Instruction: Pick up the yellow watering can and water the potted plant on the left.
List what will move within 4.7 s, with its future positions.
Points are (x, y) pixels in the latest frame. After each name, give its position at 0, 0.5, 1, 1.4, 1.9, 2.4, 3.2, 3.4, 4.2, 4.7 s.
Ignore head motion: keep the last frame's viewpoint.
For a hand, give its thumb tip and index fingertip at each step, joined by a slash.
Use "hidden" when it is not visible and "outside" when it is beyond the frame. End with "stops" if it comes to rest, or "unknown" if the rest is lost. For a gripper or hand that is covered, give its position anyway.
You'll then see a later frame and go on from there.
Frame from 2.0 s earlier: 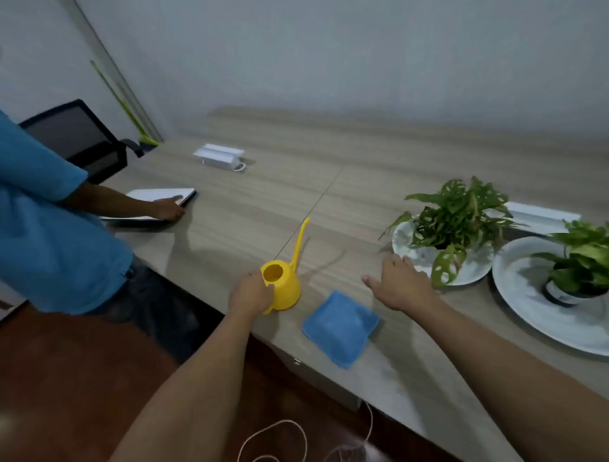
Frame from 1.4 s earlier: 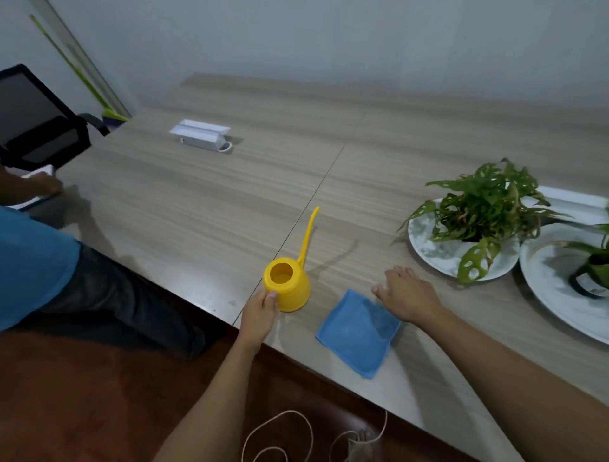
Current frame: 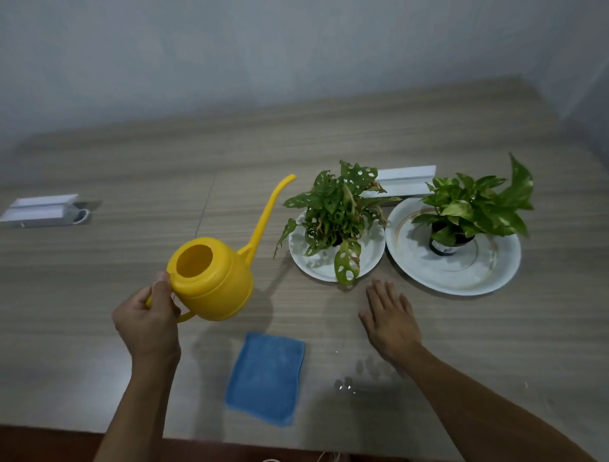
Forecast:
yellow watering can: (212, 278) (227, 252) (220, 242) (218, 242) (208, 248) (213, 253) (208, 249) (209, 248) (200, 253) (200, 248)
left hand: (162, 275)/(175, 304) (185, 234)/(189, 267) (179, 212)/(178, 247) (178, 207)/(178, 239) (168, 214)/(169, 247) (172, 219)/(172, 252) (164, 212)/(166, 247) (167, 211)/(167, 246) (159, 209)/(159, 242) (162, 202)/(174, 222)
right hand: (363, 308)/(371, 285) (358, 305)/(368, 289) (357, 307)/(366, 286) (357, 309)/(364, 286) (356, 308)/(364, 285) (358, 311)/(365, 288) (359, 318)/(369, 293) stops

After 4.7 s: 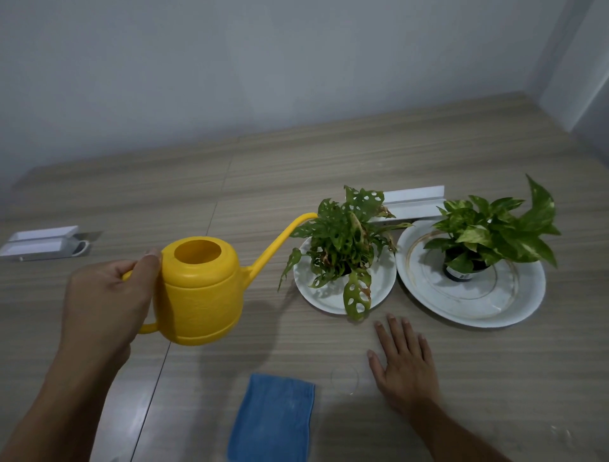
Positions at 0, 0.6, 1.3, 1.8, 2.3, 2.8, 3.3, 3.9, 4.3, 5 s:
yellow watering can: (199, 291) (205, 297) (201, 286) (208, 284) (206, 283) (201, 290) (205, 291) (203, 299) (211, 289) (207, 294)
left hand: (157, 244)/(170, 262) (163, 245)/(166, 281) (161, 231)/(161, 270) (170, 230)/(173, 266) (164, 227)/(165, 267) (163, 230)/(164, 275) (166, 239)/(160, 284) (169, 239)/(188, 264) (176, 234)/(172, 276) (165, 232)/(166, 275)

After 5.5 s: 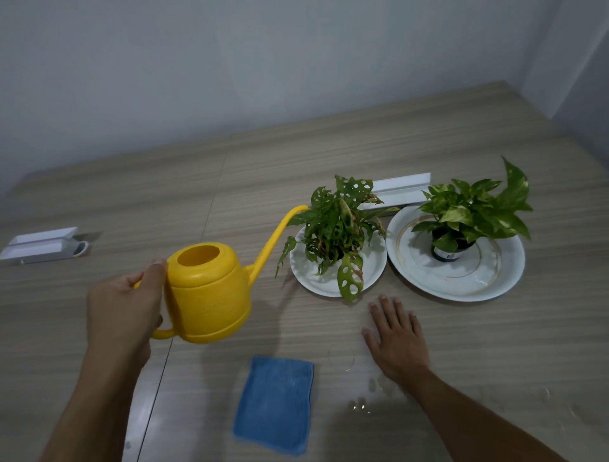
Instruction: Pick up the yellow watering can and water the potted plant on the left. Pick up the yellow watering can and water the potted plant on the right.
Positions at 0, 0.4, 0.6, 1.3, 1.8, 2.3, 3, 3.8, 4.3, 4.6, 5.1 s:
yellow watering can: (207, 292) (231, 308) (268, 297) (409, 262) (412, 246) (412, 238) (433, 242) (442, 238) (418, 246) (420, 244) (416, 247)
left hand: (161, 255)/(164, 288) (182, 294)/(181, 333) (218, 281)/(222, 320) (372, 222)/(361, 266) (392, 196)/(366, 240) (391, 186)/(371, 230) (405, 187)/(404, 224) (410, 179)/(424, 208) (402, 182)/(388, 205) (406, 182)/(383, 200) (395, 184)/(387, 208)
right hand: (367, 328)/(375, 302) (424, 336)/(427, 343) (475, 345)/(476, 341) (529, 321)/(524, 296) (509, 322)/(511, 301) (510, 319)/(511, 293) (521, 326)/(522, 299) stops

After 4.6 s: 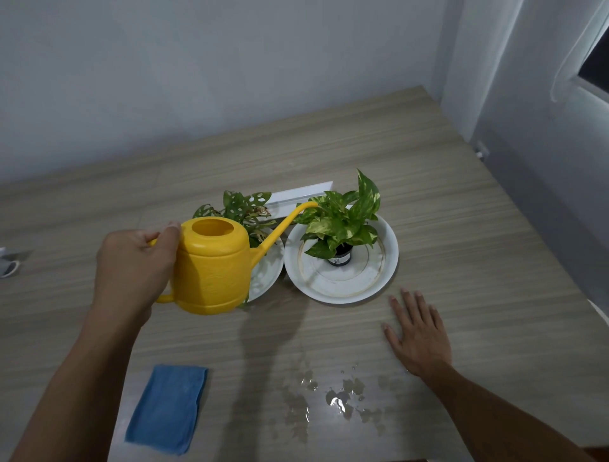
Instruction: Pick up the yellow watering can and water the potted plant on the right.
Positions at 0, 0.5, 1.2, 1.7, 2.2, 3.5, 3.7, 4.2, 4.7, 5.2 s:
yellow watering can: (212, 266) (204, 270) (207, 258) (209, 257) (206, 251) (204, 246) (203, 247) (203, 251) (199, 245) (202, 264)
left hand: (178, 216)/(180, 229) (171, 217)/(176, 237) (175, 204)/(174, 242) (178, 201)/(177, 238) (175, 193)/(172, 234) (176, 184)/(162, 226) (175, 185)/(162, 222) (174, 188)/(161, 226) (170, 182)/(160, 221) (163, 211)/(160, 247)

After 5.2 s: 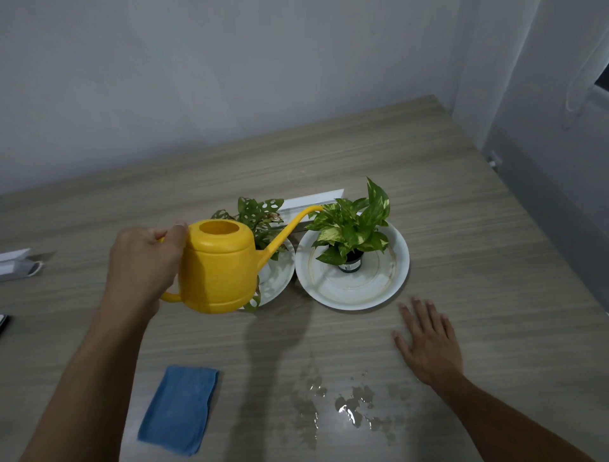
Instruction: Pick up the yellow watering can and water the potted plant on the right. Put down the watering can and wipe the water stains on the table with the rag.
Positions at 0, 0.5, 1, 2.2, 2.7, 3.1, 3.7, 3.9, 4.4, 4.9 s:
yellow watering can: (219, 267) (178, 302) (67, 377) (94, 404) stops
blue rag: (179, 408) (179, 408) (179, 408) (180, 407) (184, 404) (191, 431) (234, 367) (196, 420) (236, 422) (270, 401)
left hand: (185, 216)/(181, 250) (119, 299)/(106, 323) (8, 406)/(1, 432) (174, 407)/(178, 379) (190, 395)/(179, 370) (199, 416)/(186, 388) (239, 363)/(238, 338) (203, 405)/(192, 380) (246, 413)/(240, 382) (282, 392)/(276, 362)
right hand: (398, 333)/(405, 308) (339, 350)/(346, 334) (234, 367)/(246, 339) (255, 342)/(264, 320) (260, 339)/(264, 316) (267, 338)/(271, 316) (281, 341)/(288, 317) (280, 340)/(288, 316) (280, 340)/(286, 315) (309, 342)/(311, 320)

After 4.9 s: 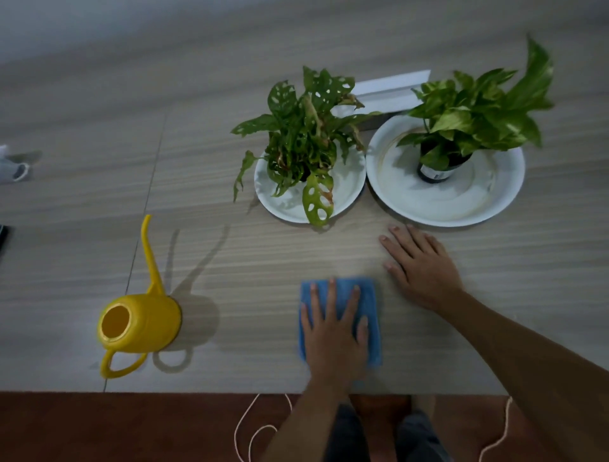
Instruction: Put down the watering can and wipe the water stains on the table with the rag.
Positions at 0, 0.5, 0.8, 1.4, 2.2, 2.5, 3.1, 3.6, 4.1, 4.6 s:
blue rag: (340, 322) (318, 286) (341, 341) (231, 279) (277, 263) (383, 322) (340, 285) (372, 320) (423, 342) (413, 298)
left hand: (364, 315)/(354, 284) (332, 281)/(321, 256) (363, 332)/(346, 302) (246, 273)/(231, 254) (293, 260)/(280, 238) (409, 319)/(399, 285) (346, 277)/(325, 253) (366, 306)/(342, 281) (425, 332)/(402, 300) (431, 288)/(409, 262)
right hand: (390, 263)/(388, 239) (392, 265)/(387, 240) (394, 264)/(386, 239) (392, 262)/(385, 236) (392, 262)/(387, 240) (480, 258)/(478, 241) (524, 249)/(519, 223) stops

